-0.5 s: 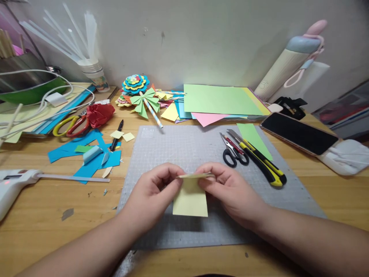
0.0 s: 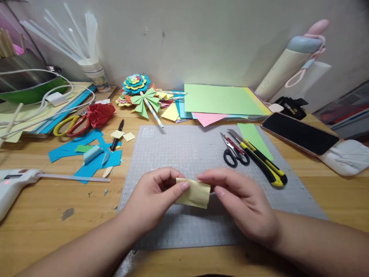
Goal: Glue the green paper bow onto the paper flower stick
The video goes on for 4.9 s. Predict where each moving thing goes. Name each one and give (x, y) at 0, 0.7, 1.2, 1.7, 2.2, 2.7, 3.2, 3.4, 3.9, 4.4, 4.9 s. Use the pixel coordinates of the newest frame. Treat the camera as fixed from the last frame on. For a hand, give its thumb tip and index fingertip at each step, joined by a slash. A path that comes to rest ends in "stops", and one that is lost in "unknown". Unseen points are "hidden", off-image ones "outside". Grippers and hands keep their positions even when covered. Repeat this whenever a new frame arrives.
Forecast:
larger pale yellow paper piece: (193, 193) (196, 200) (192, 199) (196, 214) (202, 200) (190, 188) (194, 213) (196, 220) (194, 221) (199, 229) (202, 217)
left hand: (191, 184)/(186, 189) (194, 195)/(189, 208) (188, 189)/(182, 200) (181, 203)/(180, 212) (196, 208)/(202, 191) (183, 179)/(177, 181) (192, 192)/(186, 200) (195, 199)/(189, 211) (195, 200)/(190, 215) (194, 202)/(190, 215) (191, 188)/(186, 201)
right hand: (214, 189)/(200, 184) (206, 195)/(206, 204) (200, 191)/(204, 196) (203, 205)/(211, 210) (202, 184)/(210, 189) (195, 183)/(202, 189) (190, 203)/(197, 208) (189, 207)/(200, 211) (193, 203)/(201, 215) (195, 214)/(204, 215) (194, 196)/(201, 203)

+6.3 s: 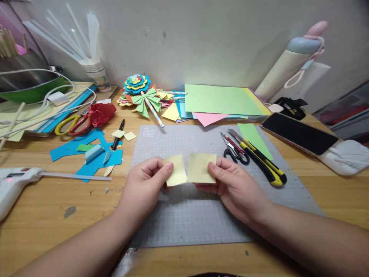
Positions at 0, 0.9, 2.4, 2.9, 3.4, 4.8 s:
larger pale yellow paper piece: (202, 168) (196, 176) (193, 182) (193, 181) (193, 181) (196, 190)
smaller pale yellow paper piece: (175, 170) (160, 154) stops
left hand: (172, 162)/(164, 179) (183, 185)/(185, 189) (190, 179)/(183, 186) (190, 179)/(184, 186) (190, 179)/(183, 187) (194, 192)/(185, 202)
right hand: (208, 161)/(210, 168) (200, 167)/(192, 171) (195, 182)/(197, 193) (195, 180)/(198, 193) (196, 180)/(197, 193) (198, 187)/(205, 197)

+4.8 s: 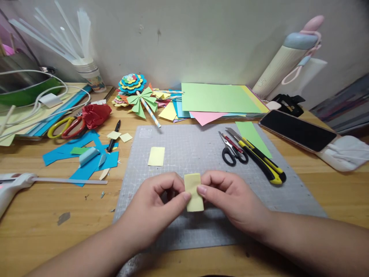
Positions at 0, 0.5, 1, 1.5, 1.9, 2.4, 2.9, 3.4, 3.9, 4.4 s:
larger pale yellow paper piece: (194, 192) (193, 198) (192, 198) (191, 194) (191, 208) (206, 195) (192, 181) (195, 186) (196, 191) (196, 186)
left hand: (192, 195)/(183, 206) (194, 200)/(190, 209) (191, 197)/(189, 210) (187, 191)/(184, 199) (182, 207)/(183, 213) (175, 186)/(178, 189) (177, 190)/(193, 185) (191, 200)/(195, 178) (179, 188)/(195, 178) (189, 193)/(185, 196)
right hand: (196, 189)/(203, 200) (198, 194)/(204, 205) (206, 194)/(206, 203) (196, 194)/(200, 202) (195, 209)/(203, 219) (209, 187)/(218, 194) (197, 173)/(196, 182) (195, 175)/(205, 189) (195, 176)/(197, 187) (195, 176)/(188, 186)

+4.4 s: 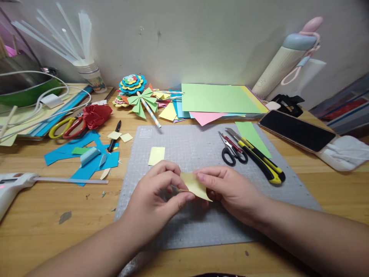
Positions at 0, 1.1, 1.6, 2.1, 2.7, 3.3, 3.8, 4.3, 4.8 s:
larger pale yellow paper piece: (195, 185) (190, 189) (190, 189) (189, 188) (189, 188) (194, 202) (193, 193) (192, 193) (186, 202)
left hand: (189, 192)/(185, 195) (190, 188)/(184, 197) (189, 186)/(182, 195) (189, 184)/(182, 196) (189, 185)/(180, 195) (192, 194)/(187, 205) (188, 195)/(182, 203) (193, 202)/(188, 211) (189, 204)/(187, 211)
right hand: (195, 176)/(188, 185) (191, 191)/(191, 196) (192, 188)/(191, 196) (191, 189)/(198, 196) (192, 189)/(199, 196) (190, 197)/(201, 202) (189, 204)/(197, 201) (197, 189)/(200, 196) (200, 200)/(199, 209)

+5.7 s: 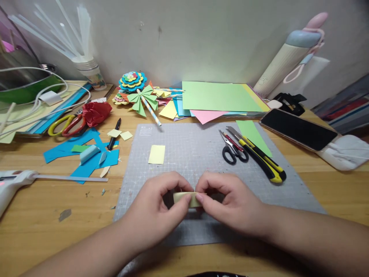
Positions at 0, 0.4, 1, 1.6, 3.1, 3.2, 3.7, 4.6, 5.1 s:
larger pale yellow paper piece: (188, 199) (192, 202) (195, 183) (192, 193) (204, 194) (203, 196) (194, 183) (189, 172) (188, 181)
left hand: (189, 196)/(190, 202) (180, 200)/(181, 206) (187, 191)/(196, 179) (188, 191)/(194, 194) (183, 193)/(203, 189) (184, 194)/(200, 193) (182, 188)/(184, 190) (184, 186)/(177, 190) (192, 187)/(186, 178)
right hand: (197, 198)/(202, 206) (202, 201)/(211, 212) (196, 178)/(201, 187) (193, 186)/(205, 191) (195, 179)/(197, 184) (195, 179)/(197, 185) (197, 177)/(195, 182) (200, 179)/(207, 184) (197, 187)/(212, 189)

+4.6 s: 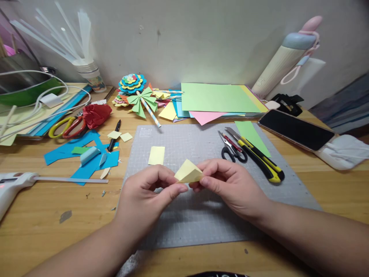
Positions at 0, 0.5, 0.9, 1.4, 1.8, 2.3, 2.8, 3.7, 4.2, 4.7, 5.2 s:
larger pale yellow paper piece: (189, 172) (188, 182) (194, 187) (196, 187) (196, 192) (199, 190) (199, 192) (198, 195) stops
left hand: (184, 187)/(177, 191) (191, 188)/(186, 179) (190, 187)/(182, 198) (192, 189)/(186, 202) (191, 187)/(186, 195) (194, 191)/(192, 197) (195, 189)/(190, 197) (192, 194)/(186, 204) stops
right hand: (199, 180)/(206, 185) (196, 187)/(211, 190) (191, 198)/(195, 189) (191, 197)/(199, 198) (192, 193)/(200, 197) (193, 188)/(197, 194) (192, 191)/(199, 197) (198, 187)/(207, 187) (201, 188)/(213, 185) (201, 182)/(209, 186) (205, 165)/(202, 182)

